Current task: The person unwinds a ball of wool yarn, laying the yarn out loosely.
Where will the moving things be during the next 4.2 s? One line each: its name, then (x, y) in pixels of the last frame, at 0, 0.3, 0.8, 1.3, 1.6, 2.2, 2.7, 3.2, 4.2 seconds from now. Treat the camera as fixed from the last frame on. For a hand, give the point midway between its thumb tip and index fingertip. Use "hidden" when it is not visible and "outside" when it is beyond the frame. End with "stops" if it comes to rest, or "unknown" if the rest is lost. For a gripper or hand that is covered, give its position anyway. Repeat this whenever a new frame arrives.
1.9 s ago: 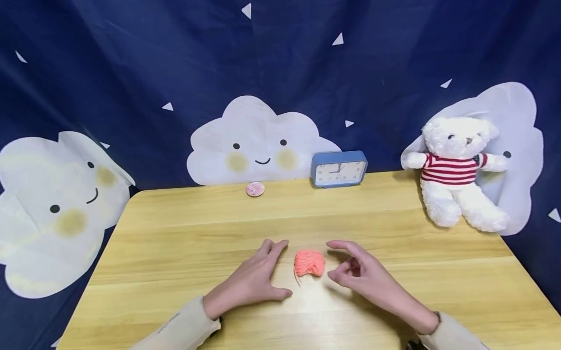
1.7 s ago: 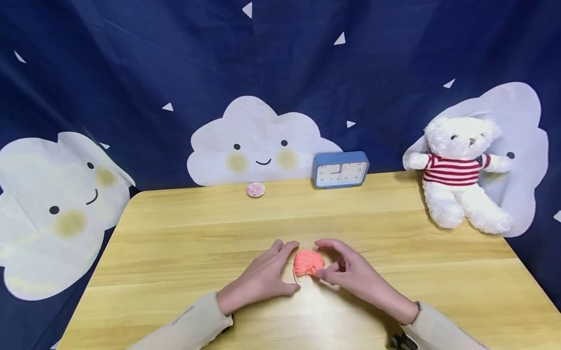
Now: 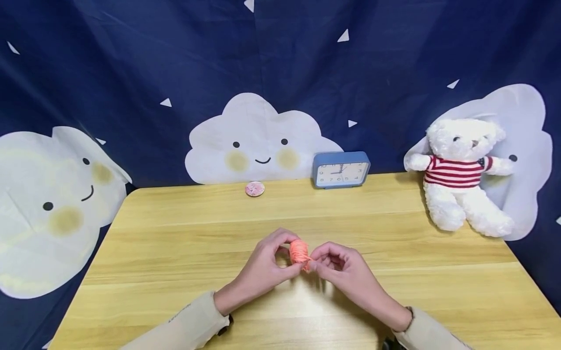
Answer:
coral-orange ball of yarn: (301, 255) (295, 254) (286, 256) (274, 257) (273, 254) (271, 255) (266, 250) (262, 249) (252, 240)
left hand: (302, 259) (299, 258) (293, 257) (282, 259) (283, 254) (279, 258) (273, 247) (271, 245) (256, 234)
right hand: (310, 266) (316, 261) (331, 254) (347, 247) (354, 245) (366, 247) (370, 249) (382, 248) (389, 251)

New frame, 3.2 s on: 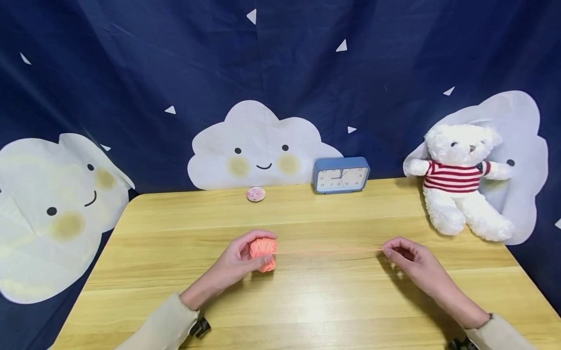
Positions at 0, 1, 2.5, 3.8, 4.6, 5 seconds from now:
coral-orange ball of yarn: (263, 253) (254, 244) (259, 241) (263, 255) (252, 243) (248, 247)
left hand: (272, 248) (257, 238) (259, 239) (265, 248) (246, 238) (246, 238)
right hand: (383, 251) (390, 255) (312, 254) (317, 236) (349, 237) (371, 231)

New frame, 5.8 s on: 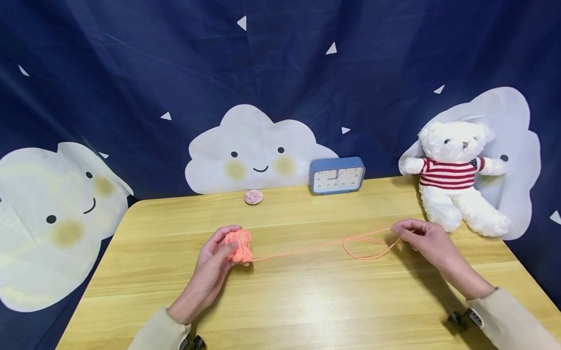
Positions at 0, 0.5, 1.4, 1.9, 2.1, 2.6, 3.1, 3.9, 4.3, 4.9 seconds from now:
coral-orange ball of yarn: (239, 247) (245, 244) (252, 244) (253, 244) (254, 244) (256, 244) (256, 246) (251, 252) (247, 250) (239, 247)
left hand: (237, 237) (243, 239) (251, 239) (252, 238) (253, 238) (256, 241) (257, 242) (254, 246) (249, 244) (241, 242)
right hand: (393, 231) (386, 240) (337, 232) (298, 250) (289, 252) (278, 257) (284, 261) (324, 239) (347, 236) (384, 234)

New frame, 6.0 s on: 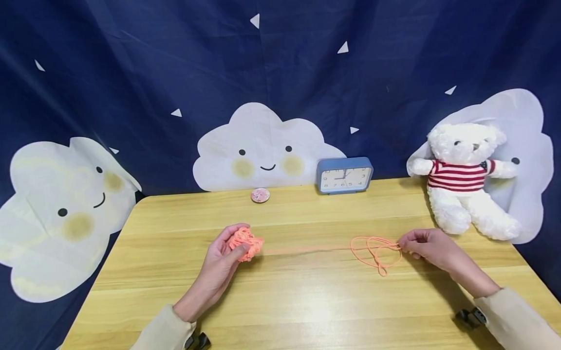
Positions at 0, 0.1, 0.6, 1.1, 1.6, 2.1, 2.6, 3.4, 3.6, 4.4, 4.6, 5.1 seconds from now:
coral-orange ball of yarn: (246, 244) (247, 243) (253, 243) (258, 244) (260, 246) (262, 249) (260, 251) (247, 241) (247, 242) (241, 250) (240, 251) (235, 248)
left hand: (246, 237) (247, 237) (254, 236) (259, 237) (261, 239) (263, 242) (261, 245) (246, 236) (245, 237) (240, 240) (236, 239) (234, 237)
right hand: (401, 248) (401, 249) (380, 237) (309, 250) (278, 262) (289, 256) (300, 234) (349, 228) (365, 225) (407, 215) (414, 215) (413, 235)

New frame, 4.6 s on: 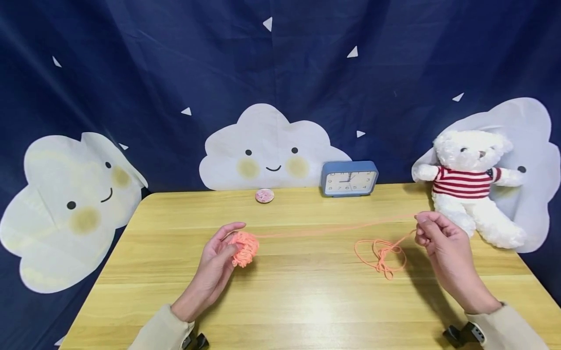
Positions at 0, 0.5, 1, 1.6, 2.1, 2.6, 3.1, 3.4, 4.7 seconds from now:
right hand: (420, 219) (418, 239) (403, 254) (371, 239) (314, 247) (291, 257) (311, 255) (325, 255) (391, 235)

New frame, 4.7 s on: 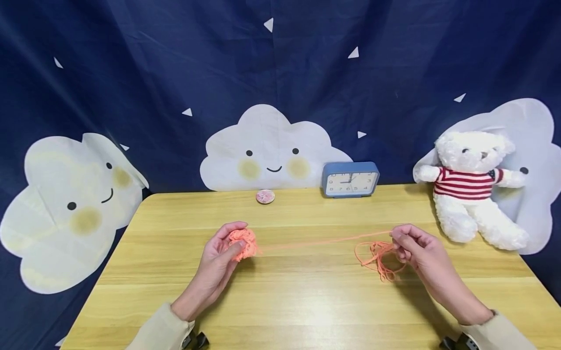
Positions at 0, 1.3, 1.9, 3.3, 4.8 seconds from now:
coral-orange ball of yarn: (243, 244) (248, 242) (253, 242) (256, 242) (248, 243)
left hand: (244, 235) (250, 235) (254, 234) (258, 236) (248, 237)
right hand: (392, 237) (396, 252) (377, 243) (316, 247) (399, 238)

